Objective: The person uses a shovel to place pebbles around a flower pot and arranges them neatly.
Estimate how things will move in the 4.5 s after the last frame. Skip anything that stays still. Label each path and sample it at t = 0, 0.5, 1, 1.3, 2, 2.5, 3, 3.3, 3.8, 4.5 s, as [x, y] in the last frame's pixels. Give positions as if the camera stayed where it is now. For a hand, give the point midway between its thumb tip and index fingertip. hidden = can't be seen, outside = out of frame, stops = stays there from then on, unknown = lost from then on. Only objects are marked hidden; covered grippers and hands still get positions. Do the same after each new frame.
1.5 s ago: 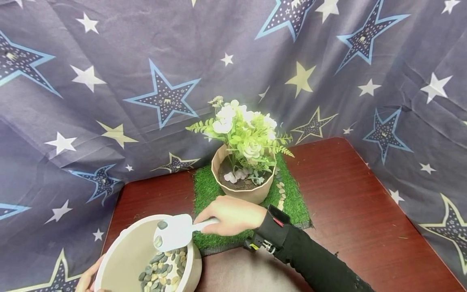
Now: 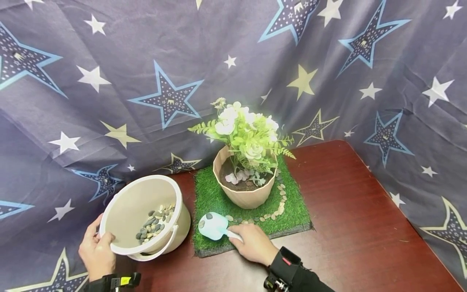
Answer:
light blue small shovel: [215, 227] [213, 232] [215, 229] [216, 228] [215, 226] [210, 223] [214, 219] [213, 217] [211, 218] [180, 193]
small bunch of gray pebbles: [207, 219] [207, 221] [212, 218] [214, 218] [221, 218] [221, 218] [221, 218] [221, 218] [221, 218] hidden
right hand: [219, 232] [214, 239] [213, 239] [212, 239] [209, 239] [205, 235] [206, 232] [206, 229] [203, 230] [183, 207]

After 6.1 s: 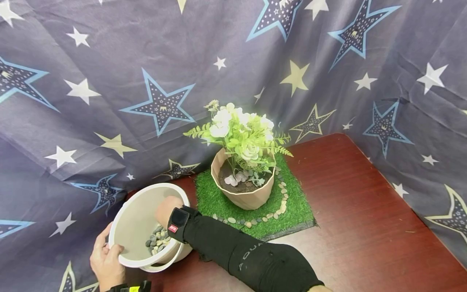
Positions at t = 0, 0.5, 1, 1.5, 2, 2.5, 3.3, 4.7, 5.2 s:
light blue small shovel: hidden hidden [161, 238] [151, 236] [139, 225] [161, 211] [189, 212] [209, 227] [205, 229]
cream plastic bucket: [150, 227] [152, 228] [153, 229] [153, 229] [152, 229] [152, 228] [152, 227] [150, 222] [146, 211]
small bunch of tan and gray pebbles: hidden hidden hidden [140, 244] [130, 229] [150, 212] [178, 212] [203, 222] [199, 223]
left hand: [109, 234] [112, 235] [112, 236] [110, 236] [109, 236] [109, 235] [108, 235] [107, 230] [103, 223]

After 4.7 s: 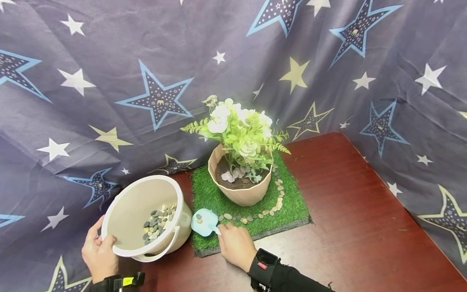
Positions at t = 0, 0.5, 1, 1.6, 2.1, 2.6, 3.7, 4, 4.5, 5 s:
light blue small shovel: [206, 223] [201, 225] [203, 220] [203, 218] [205, 215] [206, 213] [206, 213] [206, 212] [170, 193] [156, 213]
cream plastic bucket: [146, 217] [141, 207] [141, 206] [141, 206] [141, 206] [141, 207] [140, 206] [140, 206] [140, 210] [154, 223]
small bunch of tan and gray pebbles: [199, 218] [195, 219] [198, 214] [205, 209] [206, 208] [210, 208] stops
left hand: [102, 226] [97, 218] [97, 217] [97, 218] [97, 218] [97, 217] [98, 217] [98, 217] [97, 223] [109, 231]
right hand: [212, 233] [206, 235] [204, 233] [201, 230] [201, 228] [201, 229] [201, 226] [200, 226] [178, 208] [162, 209]

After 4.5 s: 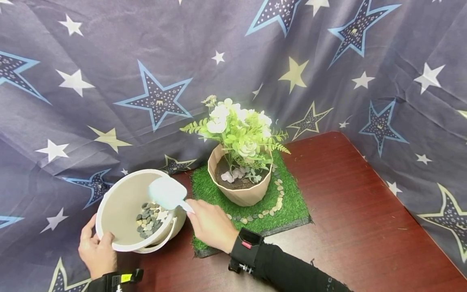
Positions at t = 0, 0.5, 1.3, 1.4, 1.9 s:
light blue small shovel: [170, 194] [156, 213] [166, 219] [168, 229] [162, 227]
cream plastic bucket: [139, 211] [154, 224] [157, 228] [157, 228] [162, 226]
left hand: [97, 224] [108, 232] [111, 236] [111, 235] [116, 231]
right hand: [178, 208] [162, 210] [168, 222] [169, 226] [170, 226]

